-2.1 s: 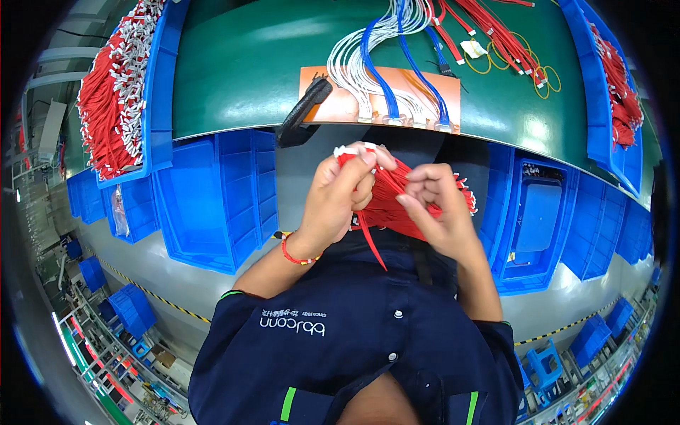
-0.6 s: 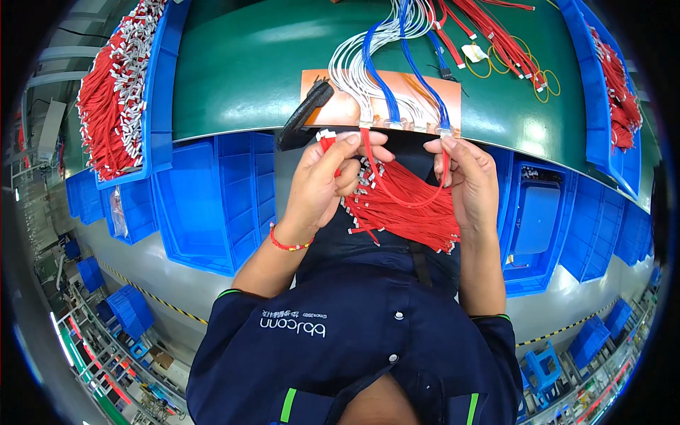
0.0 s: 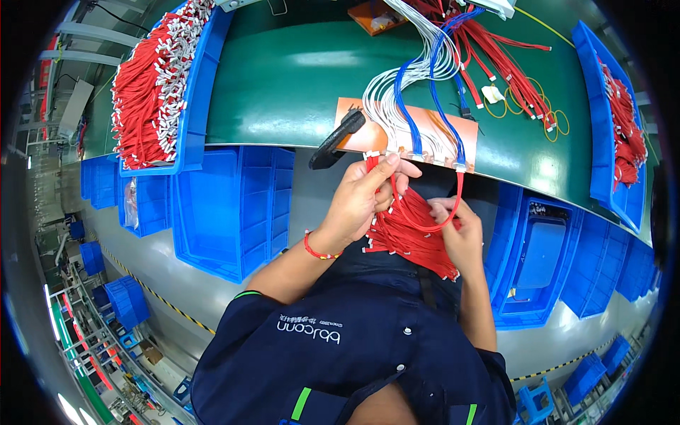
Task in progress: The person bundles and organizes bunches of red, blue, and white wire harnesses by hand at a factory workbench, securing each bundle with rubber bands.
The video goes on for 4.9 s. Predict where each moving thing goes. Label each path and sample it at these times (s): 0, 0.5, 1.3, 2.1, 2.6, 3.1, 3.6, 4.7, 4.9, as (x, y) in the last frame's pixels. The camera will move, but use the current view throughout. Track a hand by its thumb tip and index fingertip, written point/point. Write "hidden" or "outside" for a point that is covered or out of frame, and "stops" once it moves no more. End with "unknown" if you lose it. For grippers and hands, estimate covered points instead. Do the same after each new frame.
bunch of red wire harnesses: (373, 167) (380, 226) (348, 182) (357, 165) (348, 182) (363, 164) (377, 195) (376, 190) (360, 174)
red wire harness with white plugs: (429, 228) (422, 285) hidden hidden hidden hidden hidden hidden hidden
red wire harness with white plugs: hidden hidden (424, 211) (415, 227) (419, 229) (420, 228) (428, 236) hidden hidden
red wire harness with white plugs: hidden hidden hidden hidden hidden hidden hidden (412, 204) (422, 216)
left hand: (392, 157)/(415, 173) (399, 218)/(398, 252) (378, 173)/(395, 183) (381, 157)/(403, 167) (367, 169)/(395, 170) (385, 151)/(410, 163) (394, 185)/(399, 212) (397, 180)/(414, 193) (382, 163)/(397, 182)
right hand: (439, 207)/(435, 204) (413, 206)/(417, 204) (455, 224)/(450, 217) (458, 183)/(442, 182) (466, 173)/(447, 171) (429, 201)/(428, 199) (425, 207)/(428, 207) (419, 216)/(420, 200) (457, 231)/(446, 221)

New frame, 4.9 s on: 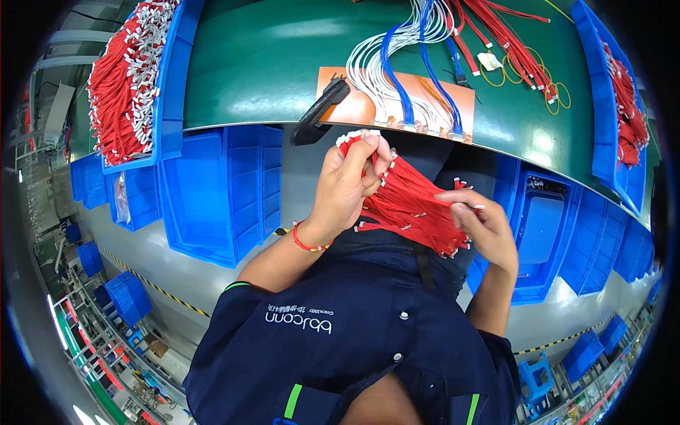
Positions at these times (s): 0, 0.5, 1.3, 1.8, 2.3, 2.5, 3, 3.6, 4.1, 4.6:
bunch of red wire harnesses: (350, 149) (349, 144) (350, 158) (352, 156) (356, 139) (362, 139) (366, 171) (359, 160) (346, 147) (340, 144)
red wire harness with white plugs: (419, 192) (411, 207) (414, 207) (414, 208) (413, 207) (417, 208) (416, 204) hidden hidden hidden
red wire harness with white plugs: hidden (474, 189) (482, 169) (482, 167) (473, 174) (481, 180) (467, 180) (420, 183) (420, 200) (414, 202)
left hand: (373, 136)/(390, 157) (375, 131)/(390, 152) (372, 148)/(400, 153) (374, 147)/(403, 152) (377, 128)/(407, 138) (382, 127)/(412, 145) (399, 161)/(423, 176) (389, 154)/(407, 164) (376, 134)/(394, 142) (366, 133)/(393, 134)
right hand: (456, 209)/(444, 198) (453, 180)/(440, 175) (460, 148)/(446, 149) (459, 149)/(444, 150) (467, 149)/(446, 147) (470, 164)/(451, 159) (448, 172)/(446, 160) (438, 200)/(429, 192) (477, 186)/(463, 176) (457, 150)/(440, 150)

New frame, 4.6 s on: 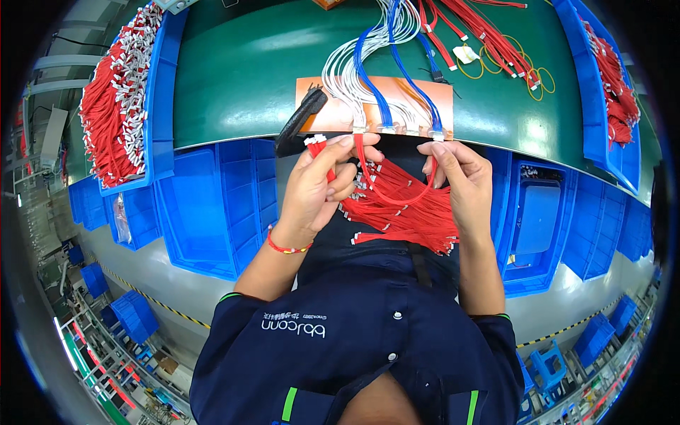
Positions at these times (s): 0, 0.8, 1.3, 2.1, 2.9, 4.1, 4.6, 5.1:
bunch of red wire harnesses: (320, 153) (329, 147) (342, 168) (335, 154) (327, 144) (330, 146) stops
red wire harness with white plugs: (398, 203) (400, 209) (405, 216) hidden hidden hidden hidden hidden
red wire harness with white plugs: hidden hidden hidden (414, 189) (397, 201) (394, 209) stops
left hand: (344, 140)/(372, 137) (353, 132)/(383, 139) (367, 152)/(382, 182) (358, 143)/(384, 152) (353, 132)/(376, 146) (349, 135)/(382, 138) stops
right hand: (437, 146)/(421, 149) (446, 145)/(421, 145) (401, 176)/(404, 170) (465, 195)/(460, 189) (440, 151)/(422, 152) (446, 142)/(427, 137) (440, 147)/(420, 148) (443, 144)/(420, 144)

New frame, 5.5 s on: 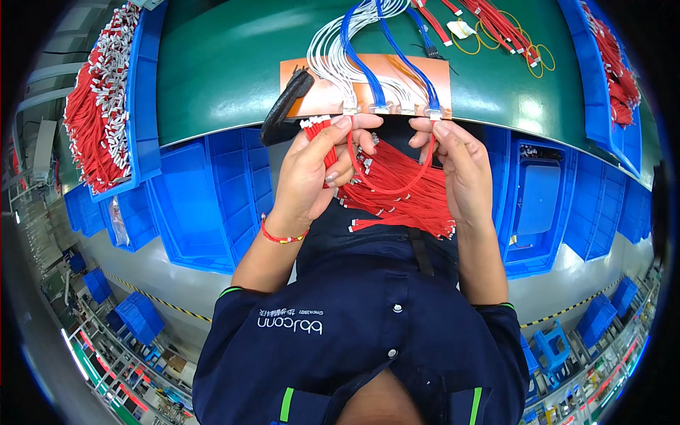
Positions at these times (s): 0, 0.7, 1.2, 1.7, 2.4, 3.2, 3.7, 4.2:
bunch of red wire harnesses: (319, 133) (321, 132) (326, 129) (308, 176) (319, 154) (315, 135) (317, 131) (315, 147)
red wire harness with white plugs: (391, 191) (394, 193) (396, 191) (341, 250) hidden hidden hidden hidden
red wire harness with white plugs: hidden hidden hidden hidden (390, 175) (396, 189) (398, 191) (396, 194)
left hand: (341, 119)/(376, 122) (343, 118)/(375, 122) (347, 112)/(381, 124) (328, 163)/(346, 190) (348, 136)/(373, 150) (342, 119)/(368, 129) (339, 119)/(368, 120) (338, 131)/(370, 131)
right hand: (442, 125)/(417, 124) (446, 122)/(425, 118) (442, 126)/(423, 130) (410, 164)/(403, 166) (410, 187)/(411, 172) (437, 134)/(421, 137) (441, 127)/(422, 133) (447, 123)/(423, 122)

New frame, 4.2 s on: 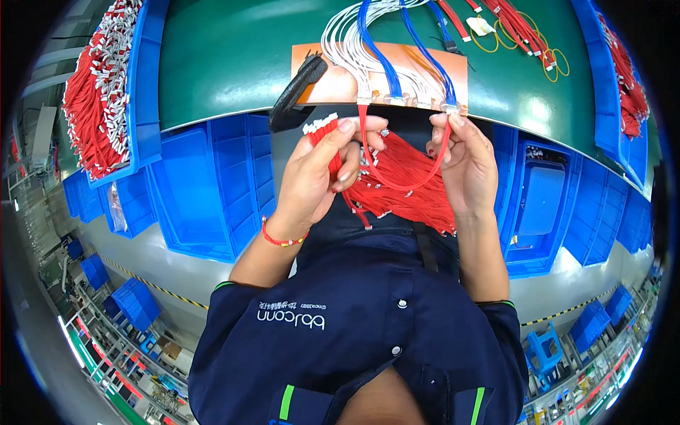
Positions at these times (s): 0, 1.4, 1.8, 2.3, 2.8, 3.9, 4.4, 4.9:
bunch of red wire harnesses: (324, 136) (331, 183) (331, 140) (332, 127) (322, 135) (332, 125) stops
red wire harness with white plugs: (405, 188) (370, 254) hidden hidden hidden hidden hidden hidden
red wire harness with white plugs: hidden (421, 183) (406, 175) (408, 183) (406, 185) (406, 188) (409, 177) (408, 181)
left hand: (348, 120)/(381, 122) (366, 180)/(384, 172) (363, 125)/(391, 137) (359, 108)/(387, 117) (344, 119)/(374, 115) (357, 108)/(388, 116) (362, 102)/(393, 110) (360, 103)/(385, 124)
right hand: (460, 119)/(435, 116) (419, 185)/(423, 181) (430, 180)/(425, 169) (462, 158)/(446, 146) (453, 122)/(435, 121) (457, 121)/(437, 114) (427, 181)/(421, 179) (391, 233)/(394, 228)

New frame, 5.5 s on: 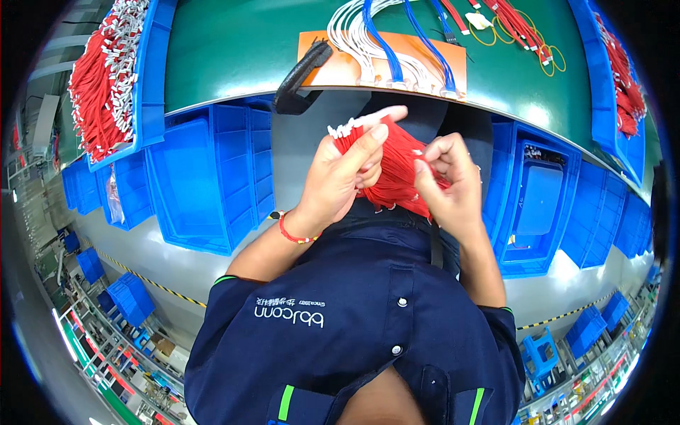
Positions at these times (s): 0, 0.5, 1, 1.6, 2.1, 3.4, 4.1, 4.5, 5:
bunch of red wire harnesses: (347, 141) (332, 114) (329, 108) (327, 106) (324, 105) (342, 129) (328, 118) (327, 112) (323, 106)
red wire harness with white plugs: (433, 170) (425, 150) (415, 166) (407, 162) (404, 166) (402, 164) hidden hidden hidden
red wire harness with white plugs: hidden (480, 155) (471, 162) (454, 161) (451, 159) (457, 132) (418, 153) (407, 164) (402, 163)
left hand: (380, 130)/(399, 116) (362, 97)/(387, 115) (359, 96)/(383, 107) (357, 95)/(383, 110) (352, 92)/(379, 100) (374, 114)/(399, 132) (355, 103)/(373, 120) (360, 99)/(378, 113) (358, 94)/(377, 109)
right hand: (418, 163)/(430, 159) (479, 154)/(466, 152) (480, 157)/(466, 146) (451, 115)/(436, 114) (452, 107)/(437, 109) (454, 116)/(430, 125) (477, 154)/(467, 149) (453, 137)/(440, 138) (448, 113)/(436, 116)

